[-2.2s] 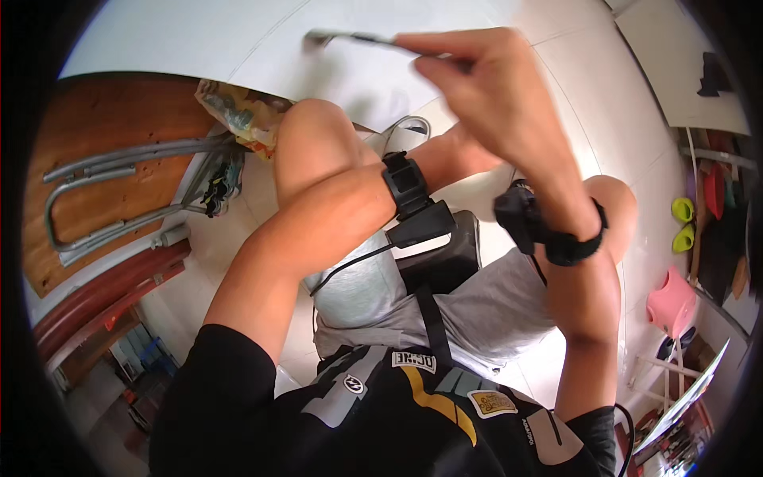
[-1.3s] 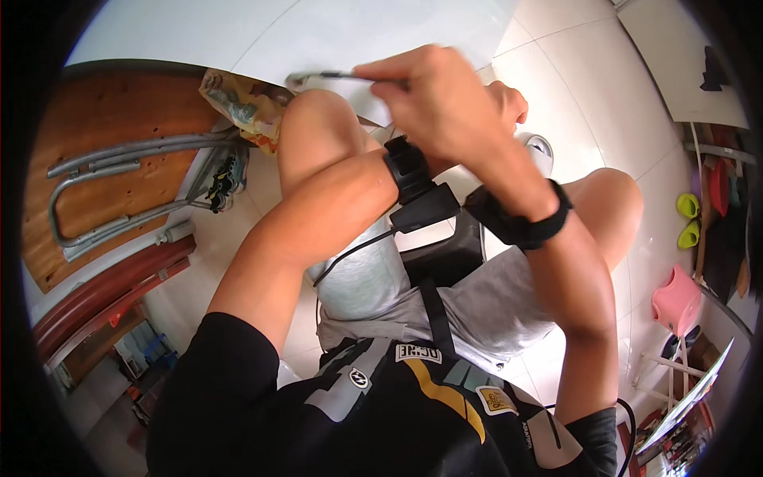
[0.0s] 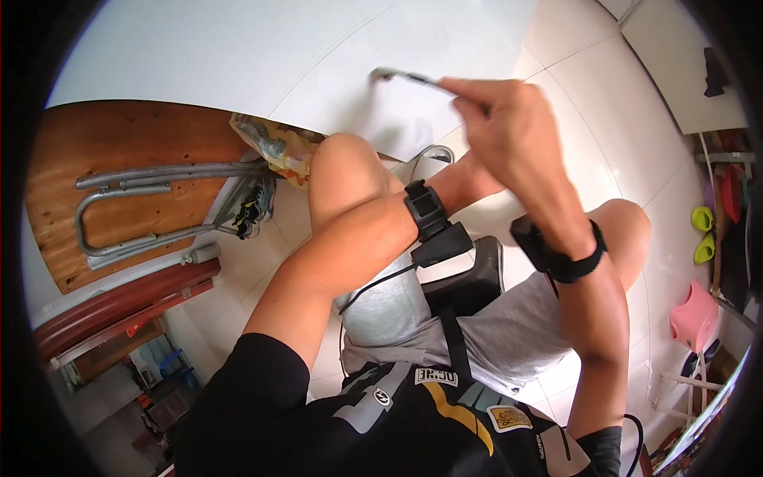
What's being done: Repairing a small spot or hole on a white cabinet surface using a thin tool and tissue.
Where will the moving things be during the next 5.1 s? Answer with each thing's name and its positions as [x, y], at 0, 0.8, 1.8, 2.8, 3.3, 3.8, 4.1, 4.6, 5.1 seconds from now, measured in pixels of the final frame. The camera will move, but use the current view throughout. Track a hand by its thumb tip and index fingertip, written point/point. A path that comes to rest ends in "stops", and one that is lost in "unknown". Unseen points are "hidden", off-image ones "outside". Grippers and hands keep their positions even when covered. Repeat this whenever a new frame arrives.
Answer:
thin grey-handled brush: [429, 81] [479, 50] [471, 55] [508, 45] [511, 37] [518, 42] [513, 51] [543, 40] [556, 51]
crumpled white tissue: hidden hidden hidden [508, 135] [513, 134] [515, 141] [464, 77] hidden hidden
left hand: [535, 168]/[536, 160] [521, 149]/[528, 133] [529, 145]/[536, 137] [524, 138]/[526, 132] [519, 137]/[521, 131] [516, 142]/[518, 136] [471, 79]/[474, 71] [503, 6]/[505, 7] [466, 62]/[463, 64]
right hand: [465, 110]/[453, 91] [508, 87]/[489, 65] [507, 85]/[492, 63] [527, 78]/[518, 53] [535, 68]/[524, 50] [546, 76]/[529, 55] [530, 69]/[528, 58] [541, 63]/[530, 51] [554, 69]/[539, 66]

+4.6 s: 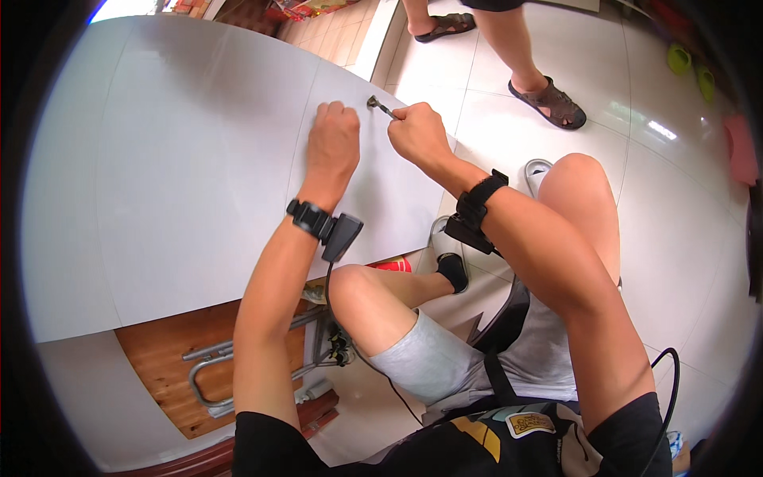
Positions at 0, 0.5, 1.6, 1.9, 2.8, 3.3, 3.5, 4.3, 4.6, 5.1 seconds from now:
thin grey-handled brush: [389, 112] [403, 108] [348, 178] [370, 134] [363, 150] [356, 210] [363, 206] [364, 175] [369, 181] [356, 219]
crumpled white tissue: hidden hidden [354, 210] [356, 180] hidden hidden hidden hidden hidden [325, 254]
left hand: [344, 124]/[348, 122] [378, 166]/[378, 169] [362, 202]/[362, 197] [352, 186]/[353, 178] [443, 250]/[450, 245] [488, 254]/[493, 236] [467, 240]/[470, 227] [351, 202]/[353, 202] [352, 233]/[354, 231] [330, 264]/[329, 257]
right hand: [400, 131]/[393, 126] [412, 123]/[407, 130] [379, 174]/[372, 170] [386, 152]/[386, 155] [378, 165]/[370, 153] [380, 213]/[373, 203] [378, 219]/[371, 211] [383, 184]/[375, 176] [386, 190]/[378, 180] [372, 227]/[365, 217]

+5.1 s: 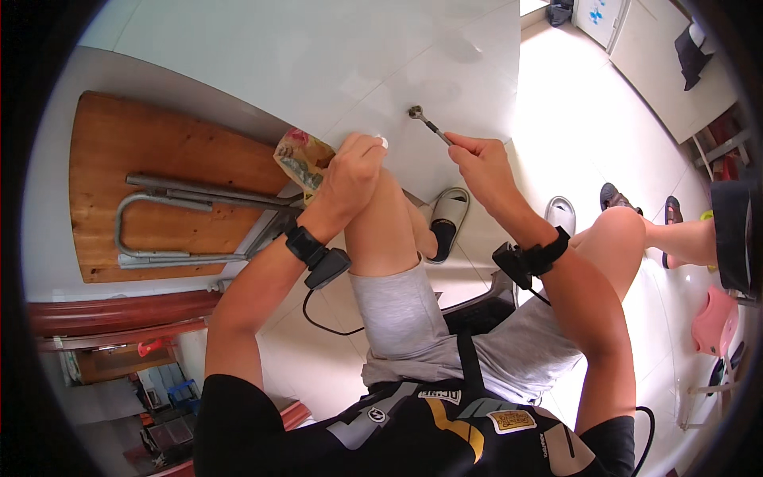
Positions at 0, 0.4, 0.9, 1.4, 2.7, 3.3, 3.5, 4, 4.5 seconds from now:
thin grey-handled brush: [438, 132] [429, 132] [481, 123] [411, 158] [452, 146] [448, 132] [440, 130] [463, 99] [487, 82]
crumpled white tissue: [383, 142] [401, 116] [378, 133] [356, 151] hidden hidden hidden hidden hidden
left hand: [379, 155]/[386, 147] [396, 132]/[403, 126] [428, 127]/[430, 130] [355, 163]/[359, 156] [398, 157]/[396, 158] [374, 150]/[382, 146] [399, 168]/[406, 166] [489, 193]/[491, 191] [491, 207]/[499, 197]
right hand: [452, 149]/[442, 137] [452, 149]/[445, 138] [494, 143]/[488, 131] [426, 178]/[419, 163] [464, 162]/[454, 168] [453, 148]/[443, 144] [453, 149]/[439, 155] [473, 116]/[462, 109] [491, 102]/[479, 106]

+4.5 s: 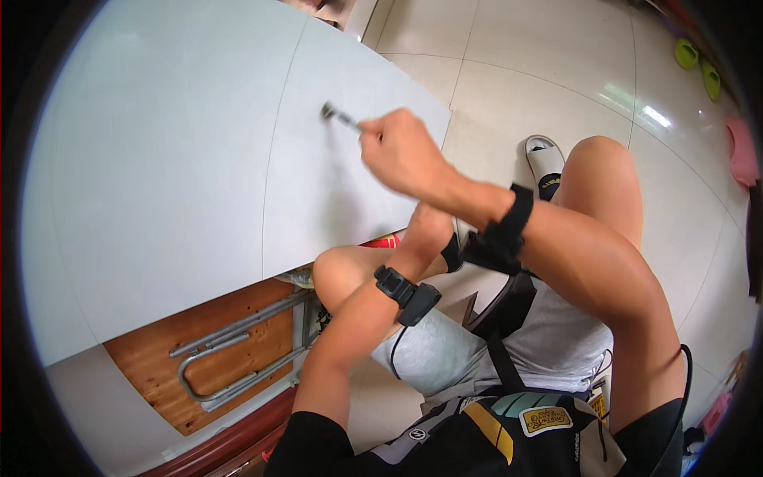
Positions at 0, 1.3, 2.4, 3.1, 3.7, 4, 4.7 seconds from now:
thin grey-handled brush: [351, 123] [321, 59] [314, 120] [343, 109] [320, 150] [317, 133] [335, 77]
left hand: [458, 210]/[461, 193] [473, 231]/[475, 207] [469, 233]/[471, 209] [473, 232]/[474, 214] [468, 218]/[471, 210] [469, 231]/[473, 215] [419, 195]/[423, 188]
right hand: [365, 141]/[363, 148] [344, 84]/[345, 87] [344, 127]/[346, 134] [364, 129]/[371, 140] [346, 144]/[355, 151] [342, 128]/[348, 138] [357, 104]/[360, 111]

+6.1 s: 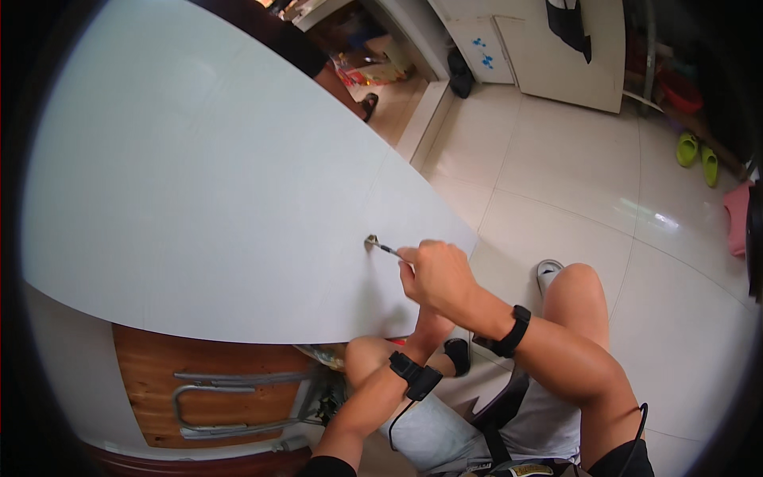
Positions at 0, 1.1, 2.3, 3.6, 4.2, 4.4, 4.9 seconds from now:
thin grey-handled brush: [391, 252] [386, 236] [366, 272] [382, 259] [403, 223] [404, 225] [389, 223]
crumpled white tissue: hidden hidden hidden hidden [335, 269] [326, 289] [343, 278]
left hand: [469, 298]/[459, 271] [485, 295]/[486, 293] [481, 306]/[475, 305] [461, 285]/[459, 279] [337, 281]/[337, 274] [326, 299]/[326, 291] [340, 288]/[342, 283]
right hand: [415, 264]/[414, 263] [407, 268]/[398, 251] [386, 283]/[382, 277] [397, 265]/[399, 262] [419, 241]/[414, 243] [421, 244]/[416, 246] [411, 242]/[403, 249]

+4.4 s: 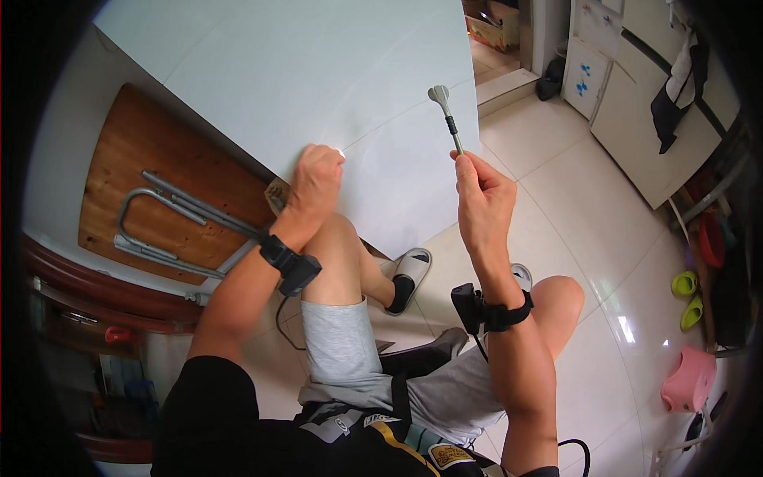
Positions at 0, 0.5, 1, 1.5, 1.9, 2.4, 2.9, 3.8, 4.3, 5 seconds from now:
thin grey-handled brush: [454, 135] [442, 126] [395, 182] [391, 182] [363, 245] [343, 224] [353, 200] [368, 178] [351, 188] [356, 180]
crumpled white tissue: [341, 153] [363, 152] [335, 267] [370, 273] [359, 293] [336, 277] [331, 276] [333, 277] [336, 276] [338, 273]
left hand: [335, 162]/[341, 154] [354, 159]/[359, 156] [334, 265]/[338, 261] [366, 276]/[374, 268] [355, 285]/[365, 282] [329, 271]/[338, 263] [323, 271]/[331, 264] [324, 271]/[331, 264] [328, 268]/[336, 260] [329, 266]/[338, 259]
right hand: [460, 157]/[451, 160] [451, 152]/[437, 155] [412, 200]/[408, 182] [407, 212]/[408, 190] [367, 277]/[375, 257] [351, 244]/[352, 233] [353, 229]/[356, 216] [364, 219]/[366, 199] [358, 224]/[356, 201] [363, 219]/[363, 192]

